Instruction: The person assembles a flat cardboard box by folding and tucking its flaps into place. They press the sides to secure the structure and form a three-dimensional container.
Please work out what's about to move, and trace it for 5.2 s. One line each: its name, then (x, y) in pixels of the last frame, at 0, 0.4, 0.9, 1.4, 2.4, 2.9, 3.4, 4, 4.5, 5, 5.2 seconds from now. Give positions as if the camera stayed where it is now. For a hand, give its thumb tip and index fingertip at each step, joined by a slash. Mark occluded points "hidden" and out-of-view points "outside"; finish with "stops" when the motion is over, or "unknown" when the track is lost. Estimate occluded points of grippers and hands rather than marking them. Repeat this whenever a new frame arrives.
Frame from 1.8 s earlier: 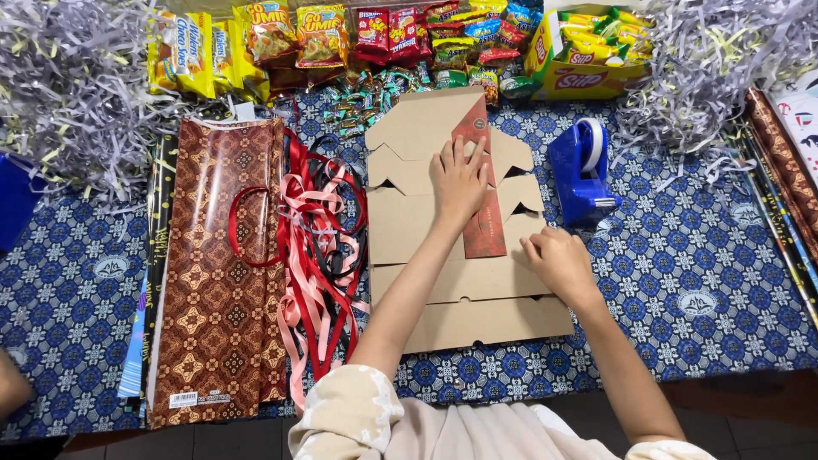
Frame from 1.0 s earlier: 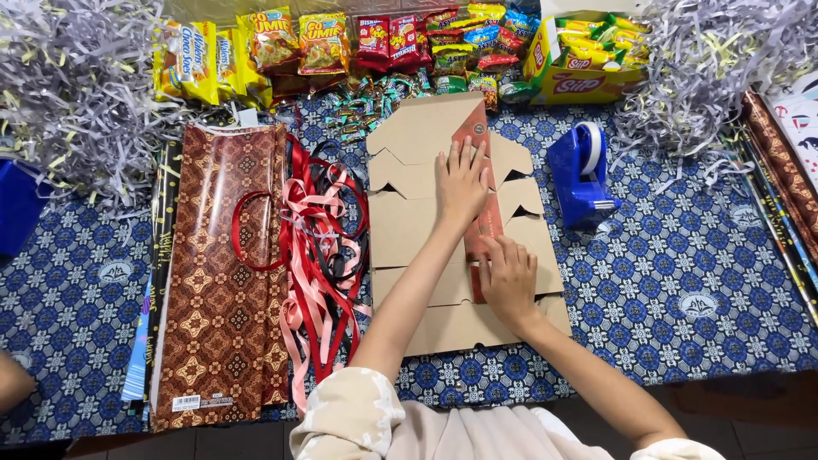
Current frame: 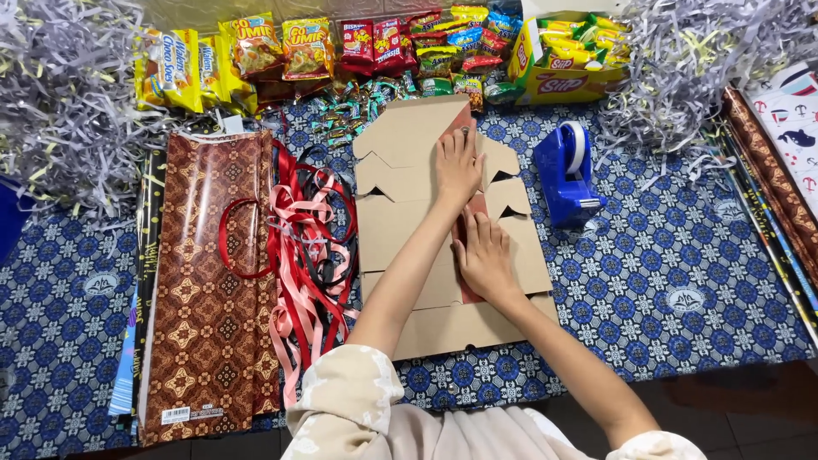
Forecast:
left hand: (485, 156)/(472, 123) (474, 154)/(469, 126) (478, 142)/(468, 116) (478, 142)/(469, 114) (486, 137)/(471, 107) (480, 138)/(469, 112) (413, 118)/(427, 105) (398, 126)/(412, 113) (396, 117)/(413, 102) (386, 123)/(398, 105) (407, 115)/(425, 109)
right hand: (455, 243)/(467, 212) (452, 240)/(464, 208) (453, 240)/(463, 206) (445, 240)/(464, 202) (447, 239)/(464, 201) (445, 239)/(464, 201) (461, 219)/(475, 191) (380, 160)/(385, 128) (433, 153)/(453, 125) (486, 138)/(508, 121) (437, 151)/(452, 122)

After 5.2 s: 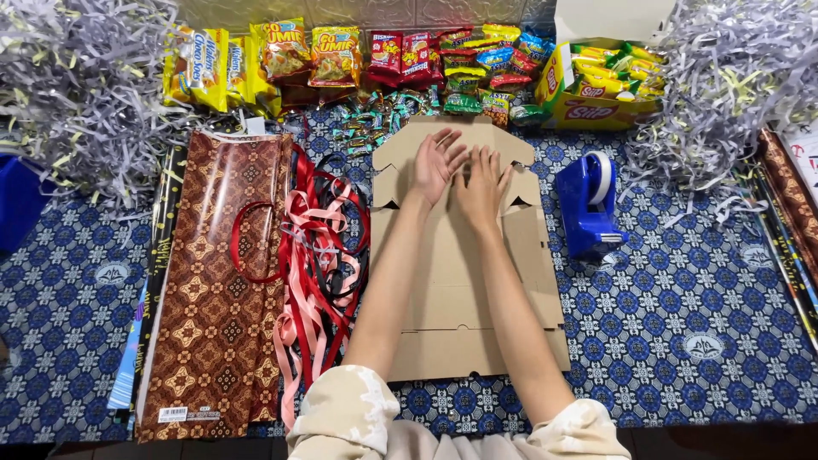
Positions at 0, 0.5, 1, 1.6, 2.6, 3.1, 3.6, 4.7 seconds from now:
left hand: (430, 135)/(449, 129) (385, 147)/(375, 153) (423, 148)/(416, 149) (382, 201)/(369, 191) (388, 196)/(383, 182) (396, 204)/(383, 181) (424, 197)/(421, 181) (389, 242)/(371, 216)
right hand: (457, 174)/(476, 146) (479, 164)/(504, 141) (431, 184)/(423, 167) (458, 168)/(460, 143) (435, 191)/(422, 173) (432, 189)/(423, 169) (441, 174)/(421, 168) (428, 190)/(425, 164)

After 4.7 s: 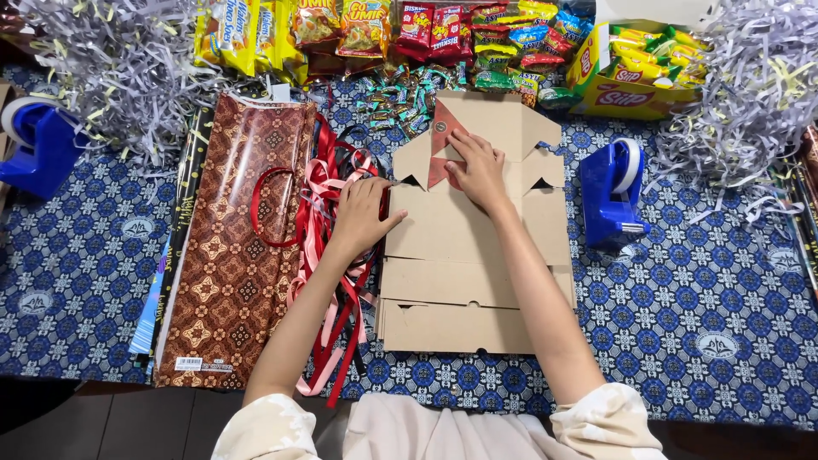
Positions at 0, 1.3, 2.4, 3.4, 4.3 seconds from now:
left hand: (406, 213)/(390, 186) (407, 252)/(406, 236) (443, 295)/(450, 282) (465, 266)/(447, 223) (453, 227)/(431, 196)

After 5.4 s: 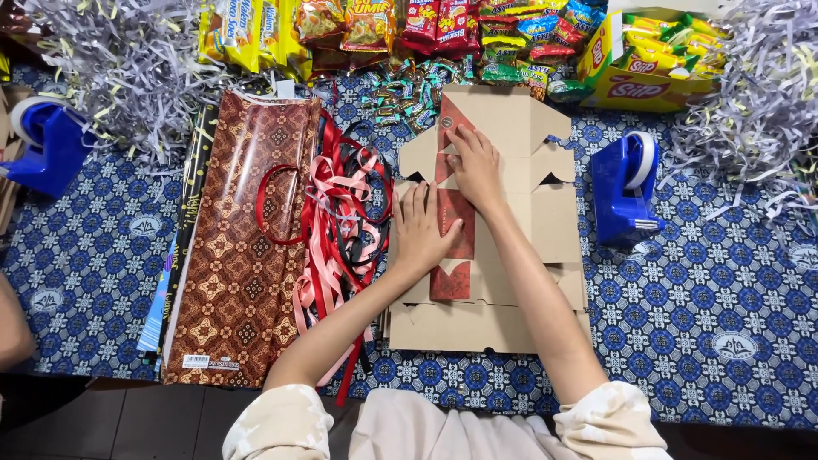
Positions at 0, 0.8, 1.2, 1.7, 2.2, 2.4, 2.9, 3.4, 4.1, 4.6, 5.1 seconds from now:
left hand: (460, 221)/(434, 184) (460, 221)/(436, 186) (460, 222)/(436, 186) (460, 221)/(435, 185) (466, 221)/(451, 210) (459, 224)/(455, 211) (471, 254)/(456, 217) (473, 258)/(453, 213) (416, 234)/(411, 204) (407, 211)/(443, 194) (450, 240)/(436, 244)
right hand: (449, 159)/(447, 136) (439, 166)/(448, 136) (436, 176)/(447, 134) (436, 167)/(448, 134) (440, 161)/(444, 131) (441, 162)/(443, 132) (440, 160)/(444, 133) (436, 148)/(445, 122) (408, 149)/(411, 123) (518, 200)/(529, 182) (562, 195)/(564, 168)

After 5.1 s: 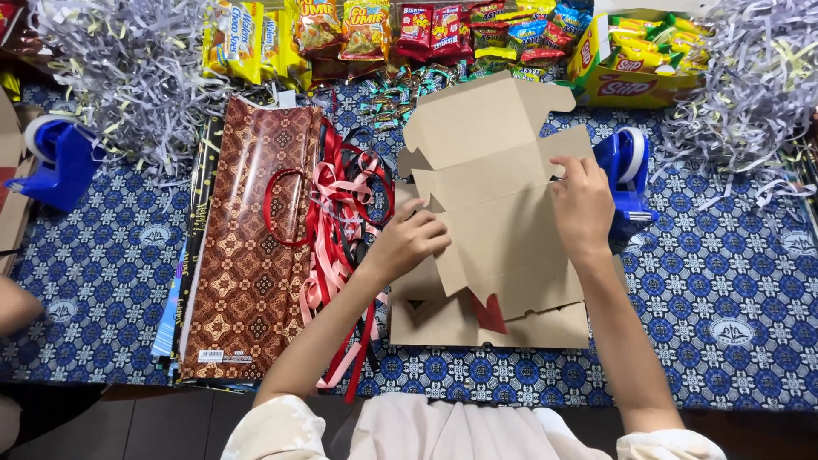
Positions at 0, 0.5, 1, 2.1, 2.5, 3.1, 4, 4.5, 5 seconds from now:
brown and red cardboard box: (496, 201) (450, 205) (449, 193) (456, 183) (454, 183) (451, 181) (450, 184) (452, 181) (461, 170)
left hand: (450, 238)/(437, 242) (448, 248)/(454, 254) (462, 256)/(462, 246) (485, 218)/(483, 223) (485, 221)/(483, 226) (482, 215)/(480, 215) (448, 273)/(449, 258) (431, 223)/(410, 228) (461, 252)/(427, 209)
right hand: (557, 190)/(557, 165) (486, 153)/(482, 133) (547, 229)/(524, 200) (507, 229)/(504, 226) (513, 217)/(515, 213) (500, 228)/(496, 222) (501, 224)/(503, 218) stops

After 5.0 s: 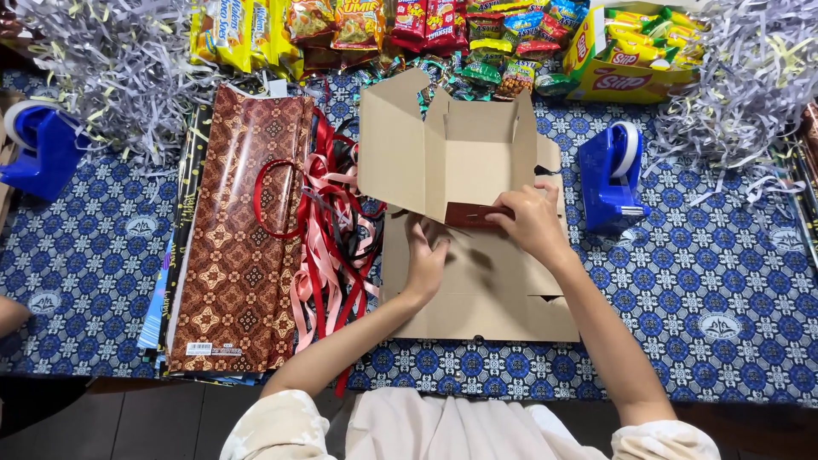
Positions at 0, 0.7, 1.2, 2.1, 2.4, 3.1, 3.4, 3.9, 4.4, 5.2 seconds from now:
left hand: (454, 247)/(420, 203) (456, 217)/(453, 205) (419, 214)/(408, 209) (419, 239)/(419, 223) (449, 227)/(448, 223) (459, 208)/(457, 207) (459, 207)/(456, 209) (457, 201)/(459, 203) (463, 201)/(467, 208) (464, 200)/(468, 210)

